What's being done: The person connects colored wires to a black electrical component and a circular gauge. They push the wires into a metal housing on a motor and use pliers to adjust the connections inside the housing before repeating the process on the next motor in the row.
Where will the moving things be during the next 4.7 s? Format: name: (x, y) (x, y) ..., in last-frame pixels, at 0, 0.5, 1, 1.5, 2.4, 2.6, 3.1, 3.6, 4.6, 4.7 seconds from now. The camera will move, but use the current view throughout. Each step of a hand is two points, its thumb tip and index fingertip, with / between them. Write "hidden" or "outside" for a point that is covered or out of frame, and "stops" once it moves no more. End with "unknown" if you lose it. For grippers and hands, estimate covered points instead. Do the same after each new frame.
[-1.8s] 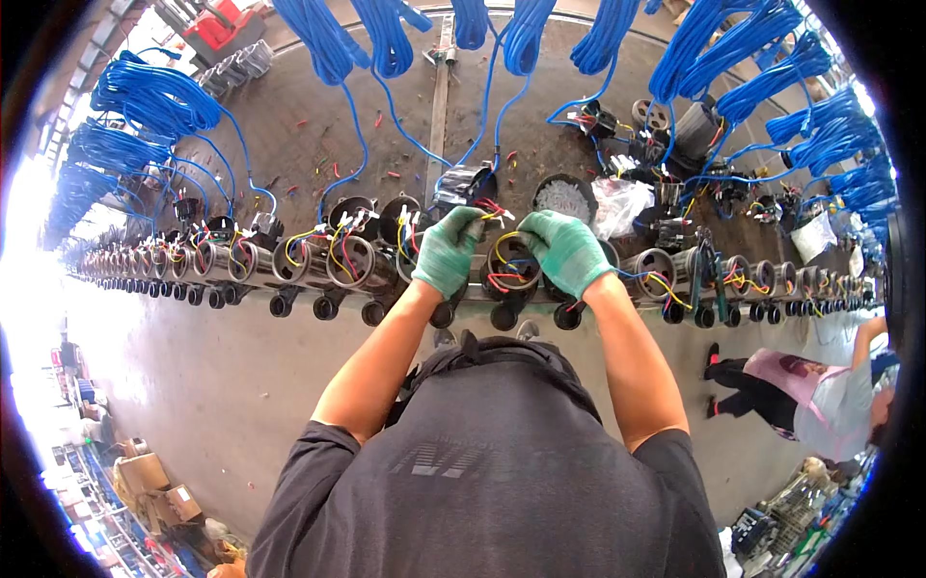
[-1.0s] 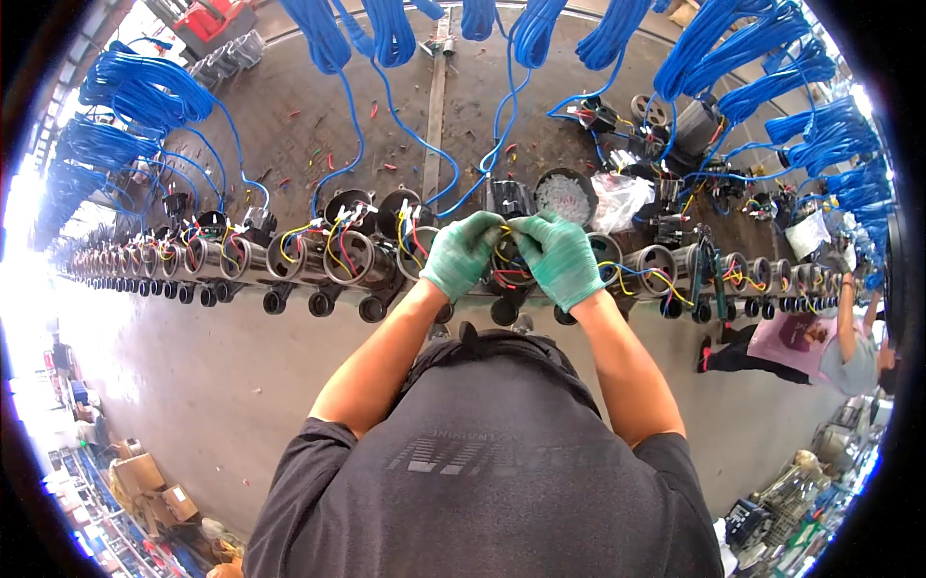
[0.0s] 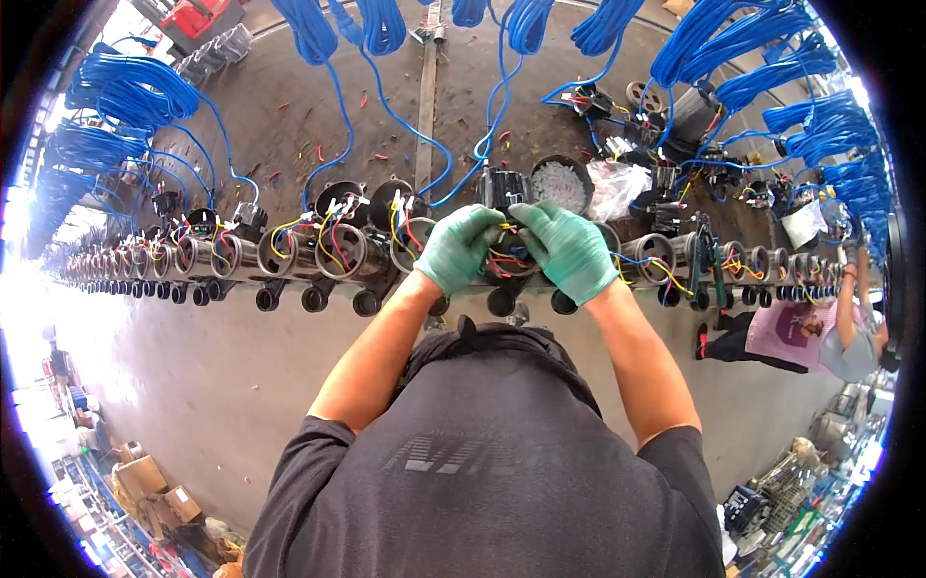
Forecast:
small white crimp cap: hidden hidden hidden hidden hidden hidden hidden (571, 180) (498, 222) (500, 223)
right hand: (527, 232)/(520, 215) (521, 225)/(515, 238) (523, 232)/(529, 229) (530, 230)/(523, 212) (581, 193)/(573, 190) (573, 199)/(567, 196) (568, 201)/(562, 197) (572, 184)/(568, 174) (507, 222)/(513, 216) (512, 220)/(517, 212)

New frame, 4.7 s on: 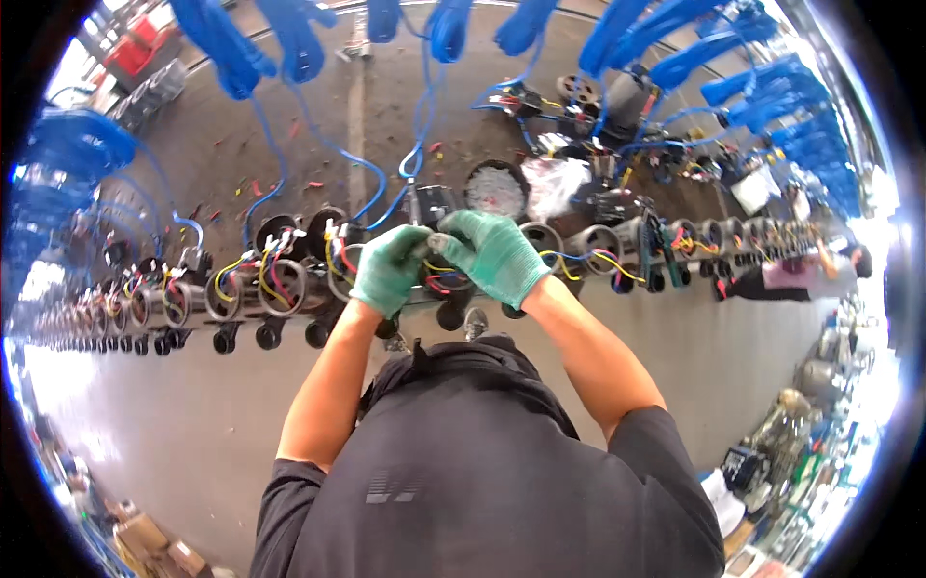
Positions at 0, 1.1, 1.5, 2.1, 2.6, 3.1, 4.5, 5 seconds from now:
dark green-handled crimping pliers: (653, 244) (480, 273) (474, 268) (474, 272) (467, 265) (469, 268) (657, 241) (657, 241)
left hand: (429, 245)/(432, 235) (434, 244)/(438, 233) (433, 246)/(435, 233) (437, 249)/(442, 236) (435, 249)/(439, 234) (430, 248)/(435, 234) (431, 243)/(423, 237) (420, 232)/(432, 208)
right hand: (446, 236)/(452, 227) (498, 302)/(489, 240) (483, 302)/(479, 235) (481, 306)/(478, 248) (474, 298)/(475, 237) (471, 304)/(462, 237) (455, 209)/(462, 183) (451, 193)/(449, 187)

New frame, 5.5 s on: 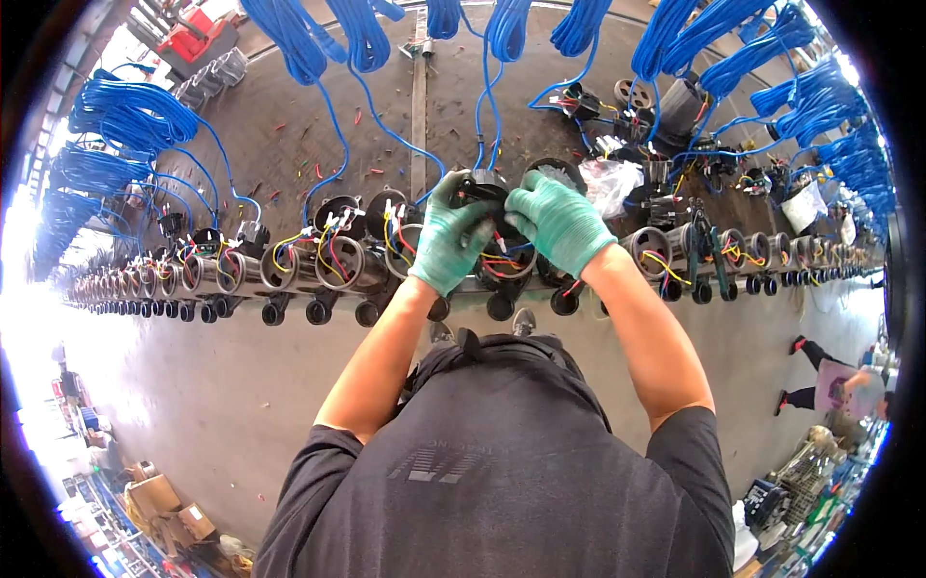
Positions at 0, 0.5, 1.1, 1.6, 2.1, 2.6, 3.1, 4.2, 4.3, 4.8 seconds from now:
left hand: (492, 227)/(496, 203) (491, 230)/(495, 209) (492, 230)/(492, 215) (492, 228)/(492, 209) (493, 233)/(497, 212) (499, 244)/(501, 224) stops
right hand: (518, 217)/(514, 203) (514, 223)/(517, 217) (539, 251)/(535, 236) (518, 228)/(512, 218) (510, 230)/(511, 223) (509, 236)/(516, 232) (521, 243)/(513, 222) (515, 241)/(513, 224) (511, 244)/(510, 230) (517, 230)/(514, 227)

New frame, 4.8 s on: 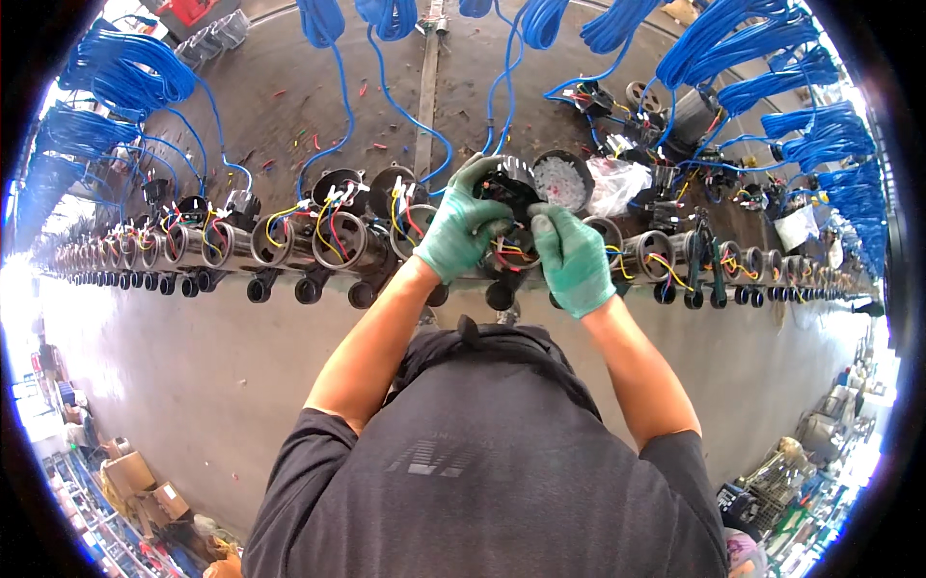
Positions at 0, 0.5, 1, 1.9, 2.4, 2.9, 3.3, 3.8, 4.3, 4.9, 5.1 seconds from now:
dark green-handled crimping pliers: (703, 253) (703, 253) (703, 253) (703, 253) (703, 253) (703, 253) (703, 253) (697, 248) (561, 249) (525, 243) (525, 240)
small white crimp cap: hidden hidden hidden (575, 160) (535, 218) (522, 217) (513, 218) (501, 219) (513, 215) hidden hidden
left hand: (505, 232)/(513, 213) (504, 232)/(514, 215) (508, 232)/(511, 215) (504, 228)/(507, 210) (507, 226)/(510, 208) (505, 227)/(513, 210) (493, 218)/(503, 208) (498, 221)/(501, 211) stops
right hand: (533, 221)/(529, 217) (524, 225)/(528, 224) (584, 171)/(578, 167) (591, 168)/(579, 159) (537, 224)/(539, 211) (523, 219)/(526, 215) (526, 201)/(533, 223) (685, 267)/(712, 228) (570, 276)/(573, 216) (530, 276)/(541, 225) (530, 275)/(544, 225)

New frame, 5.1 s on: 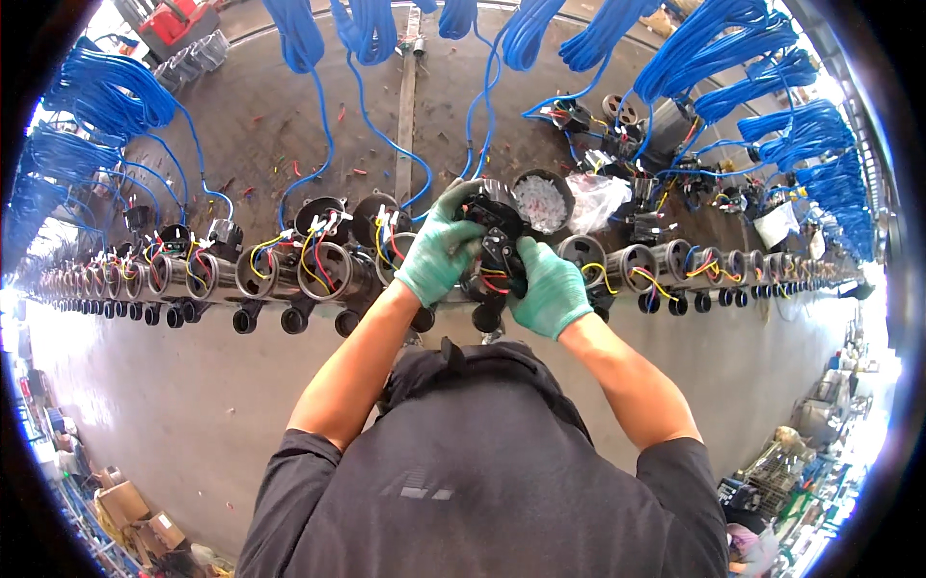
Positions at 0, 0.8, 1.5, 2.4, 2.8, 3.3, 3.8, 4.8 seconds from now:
dark green-handled crimping pliers: (506, 262) (637, 255) (643, 268) stops
yellow motor wire: hidden hidden (456, 228) (461, 231) (461, 230) (474, 226) (473, 224) (472, 219)
left hand: (482, 247)/(489, 230) (491, 256)/(481, 237) (464, 253)/(481, 198) (475, 246)/(460, 179) (477, 248)/(463, 177) (475, 242)/(484, 205) (489, 255)/(495, 233) (489, 252)/(501, 238)
right hand: (514, 295)/(524, 245) (628, 264)/(644, 235) (507, 248)/(506, 225) (509, 230)/(508, 214) (466, 204)/(473, 200) (514, 250)/(513, 246) (502, 243)/(508, 243) (547, 265)/(551, 263)

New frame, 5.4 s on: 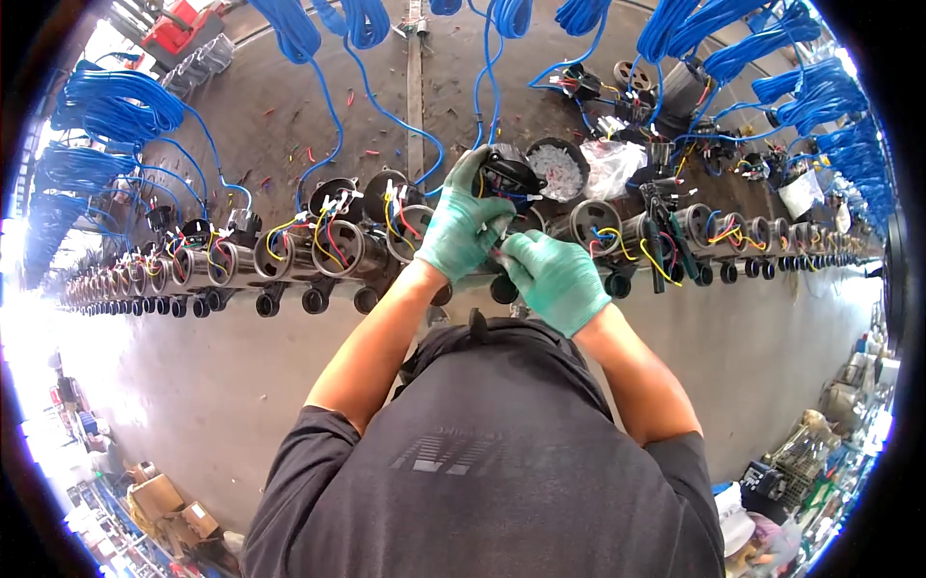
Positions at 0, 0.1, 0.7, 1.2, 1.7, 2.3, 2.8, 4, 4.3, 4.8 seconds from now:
red motor wire: (501, 253) (512, 248) (510, 242) (509, 237) (511, 239) (511, 237) (504, 237) (516, 236) stops
right hand: (510, 261)/(513, 248) (531, 249)/(528, 238) (528, 223)/(527, 210) (520, 220)/(523, 216) (531, 231)/(530, 210) (532, 229)/(526, 212) (525, 224)/(520, 238) (558, 185)/(545, 183) (566, 184)/(556, 177) (569, 190)/(555, 182)

